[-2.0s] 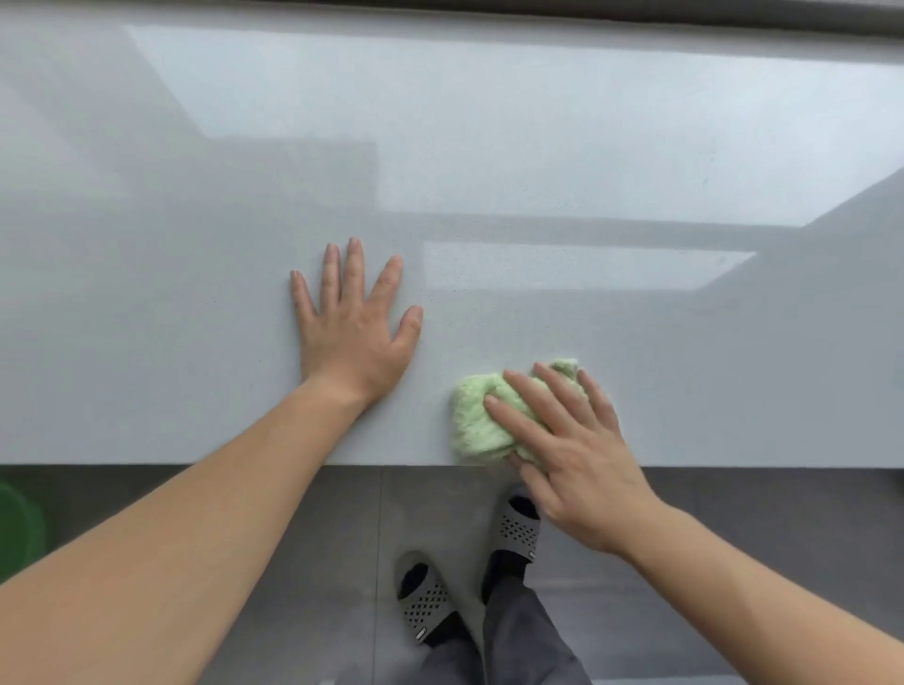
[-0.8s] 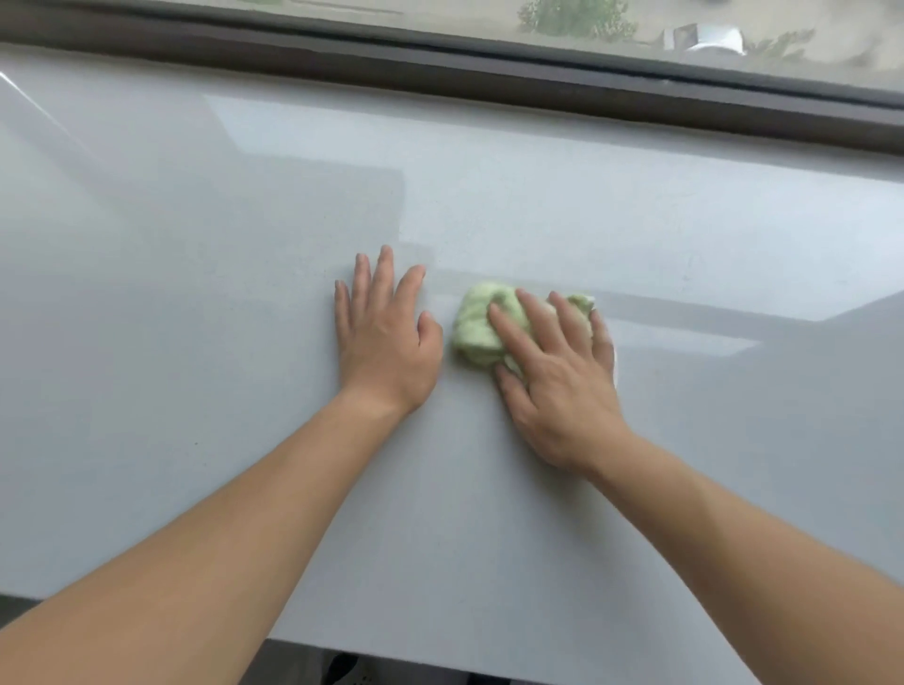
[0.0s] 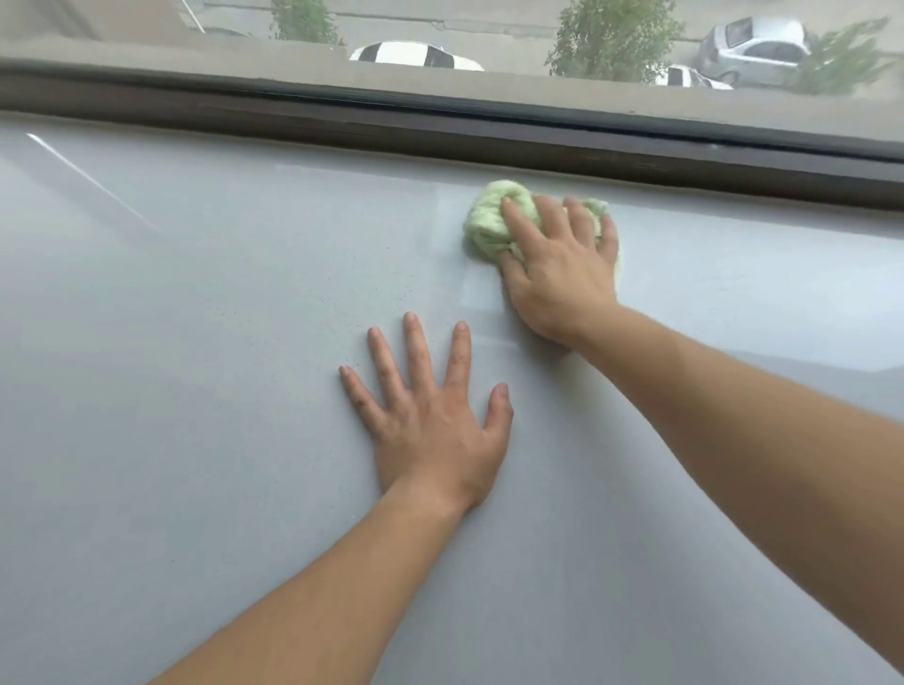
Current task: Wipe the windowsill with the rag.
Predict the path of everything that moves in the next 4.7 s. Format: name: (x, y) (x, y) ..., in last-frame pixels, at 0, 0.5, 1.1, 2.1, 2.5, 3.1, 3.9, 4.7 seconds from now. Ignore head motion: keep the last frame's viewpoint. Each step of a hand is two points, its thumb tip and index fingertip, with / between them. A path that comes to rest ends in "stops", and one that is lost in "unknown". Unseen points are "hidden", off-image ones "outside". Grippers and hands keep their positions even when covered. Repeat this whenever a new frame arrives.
light green rag: (525, 222) (689, 235) (637, 411) (666, 678) outside (867, 666) (809, 362) (732, 235)
left hand: (497, 385)/(454, 319) (500, 387)/(457, 322) (500, 385)/(455, 323) (520, 650)/(492, 538) (520, 641)/(494, 537) (613, 594)/(585, 505) (650, 455)/(607, 393) (703, 424)/(650, 354)
right hand: (510, 250)/(512, 202) (663, 264)/(678, 216) (642, 460)/(616, 393) outside/(649, 642) outside outside/(845, 625) (792, 401)/(789, 338) (729, 266)/(709, 218)

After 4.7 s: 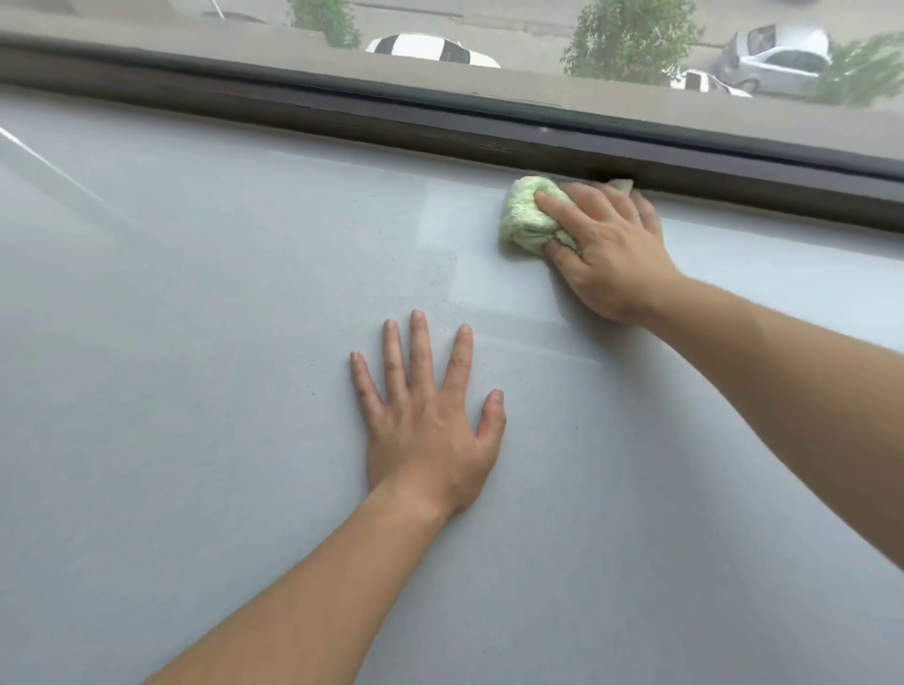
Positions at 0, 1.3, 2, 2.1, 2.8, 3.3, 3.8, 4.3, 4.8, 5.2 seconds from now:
light green rag: (557, 215) (695, 378) (614, 652) (669, 604) outside outside (741, 682) (787, 466) (827, 318) (780, 254)
left hand: (492, 391)/(460, 324) (495, 395)/(461, 329) outside/(458, 573) outside/(454, 585) outside/(453, 584) (585, 684)/(562, 575) (599, 644)/(569, 559) (646, 565)/(604, 475) (722, 471)/(668, 394) (743, 465)/(691, 386)
right hand: (550, 244)/(540, 198) (669, 421)/(684, 357) outside/(595, 621) (644, 657)/(652, 567) outside outside outside/(716, 649) (781, 506)/(764, 436) (806, 351)/(807, 293) (768, 287)/(754, 234)

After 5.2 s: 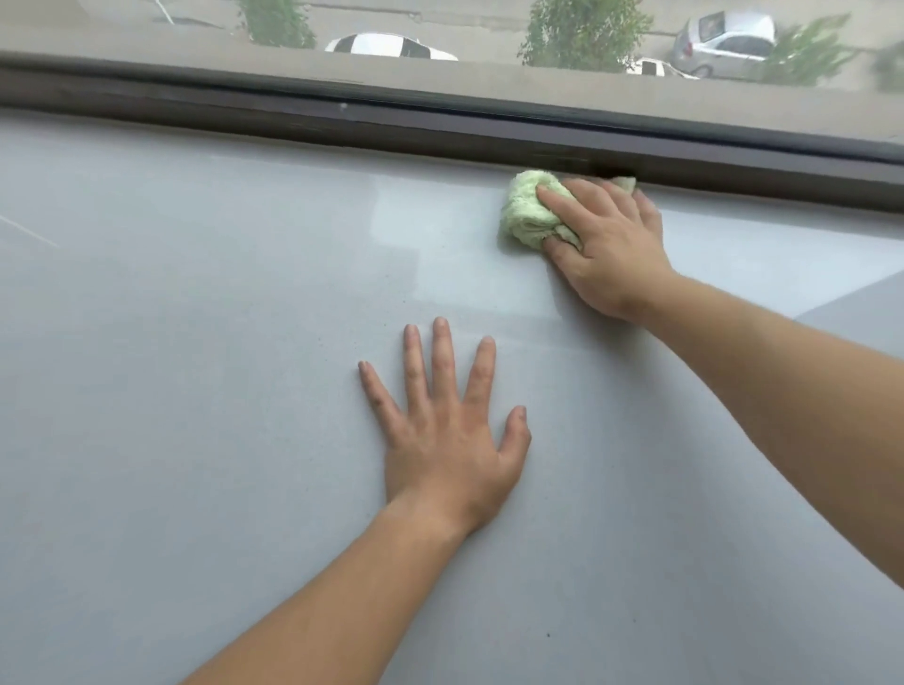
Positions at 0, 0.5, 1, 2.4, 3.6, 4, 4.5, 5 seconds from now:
light green rag: (558, 210) (632, 293) (635, 392) outside (825, 627) (852, 490) (805, 393) (767, 263)
left hand: (514, 407)/(480, 339) (516, 408)/(481, 340) (516, 405)/(480, 334) (524, 659)/(503, 554) (667, 669)/(634, 570) (689, 642)/(632, 570) (707, 466)/(663, 421) (745, 403)/(701, 327)
right hand: (547, 242)/(540, 194) (627, 329)/(618, 276) (637, 436)/(619, 372) outside (798, 673)/(800, 586) (819, 531)/(823, 456) (789, 432)/(785, 366) (747, 295)/(746, 244)

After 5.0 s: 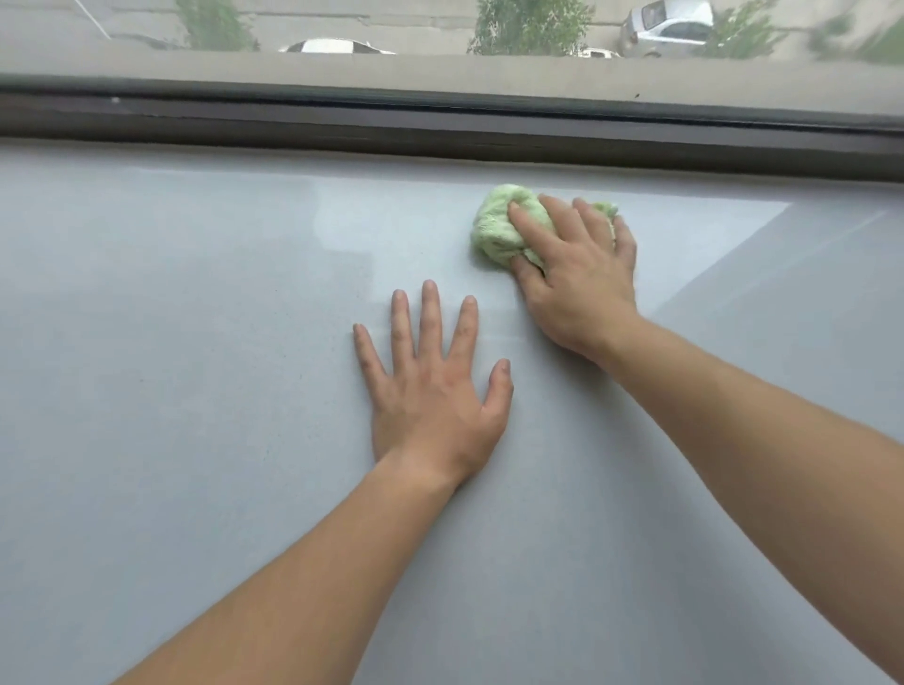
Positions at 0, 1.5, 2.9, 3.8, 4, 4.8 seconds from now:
light green rag: (533, 226) (687, 405) outside outside outside (854, 331)
left hand: (499, 362)/(465, 293) (501, 373)/(470, 320) (569, 659)/(541, 550) (686, 635)/(655, 535) (688, 627)/(657, 529) (728, 418)/(684, 350)
right hand: (517, 259)/(516, 209) (683, 452)/(672, 382) outside outside/(834, 682) (889, 569)/(893, 492) (844, 369)/(832, 306)

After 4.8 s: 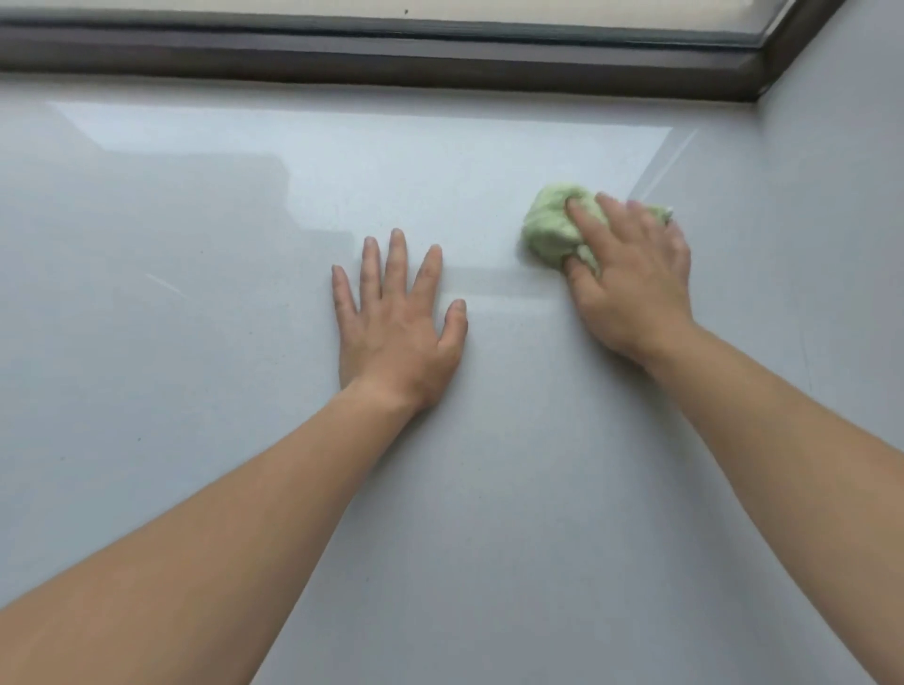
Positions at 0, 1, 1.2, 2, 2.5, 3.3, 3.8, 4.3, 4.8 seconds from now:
light green rag: (583, 227) (675, 124) (634, 195) (588, 431) (623, 610) (678, 393) (716, 238) (701, 115) (754, 323)
left hand: (455, 302)/(431, 245) (460, 299)/(431, 236) (460, 299)/(432, 237) (480, 437)/(472, 373) (493, 471)/(484, 396) (534, 320)/(522, 260) stops
right hand: (572, 262)/(571, 207) (656, 150)/(671, 108) (623, 226)/(623, 175) (575, 474)/(577, 404) (623, 666)/(612, 581) (672, 438)/(677, 368) (694, 268)/(721, 215) (704, 146)/(703, 104) (728, 354)/(771, 310)

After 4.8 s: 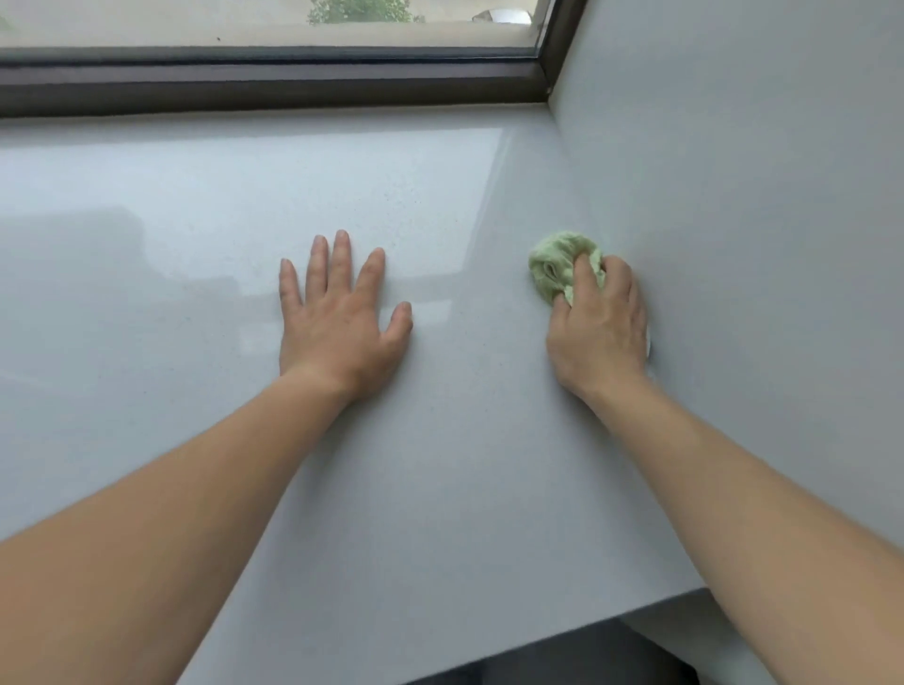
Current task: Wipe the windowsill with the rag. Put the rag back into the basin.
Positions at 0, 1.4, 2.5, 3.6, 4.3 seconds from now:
light green rag: (575, 273) hidden hidden hidden outside

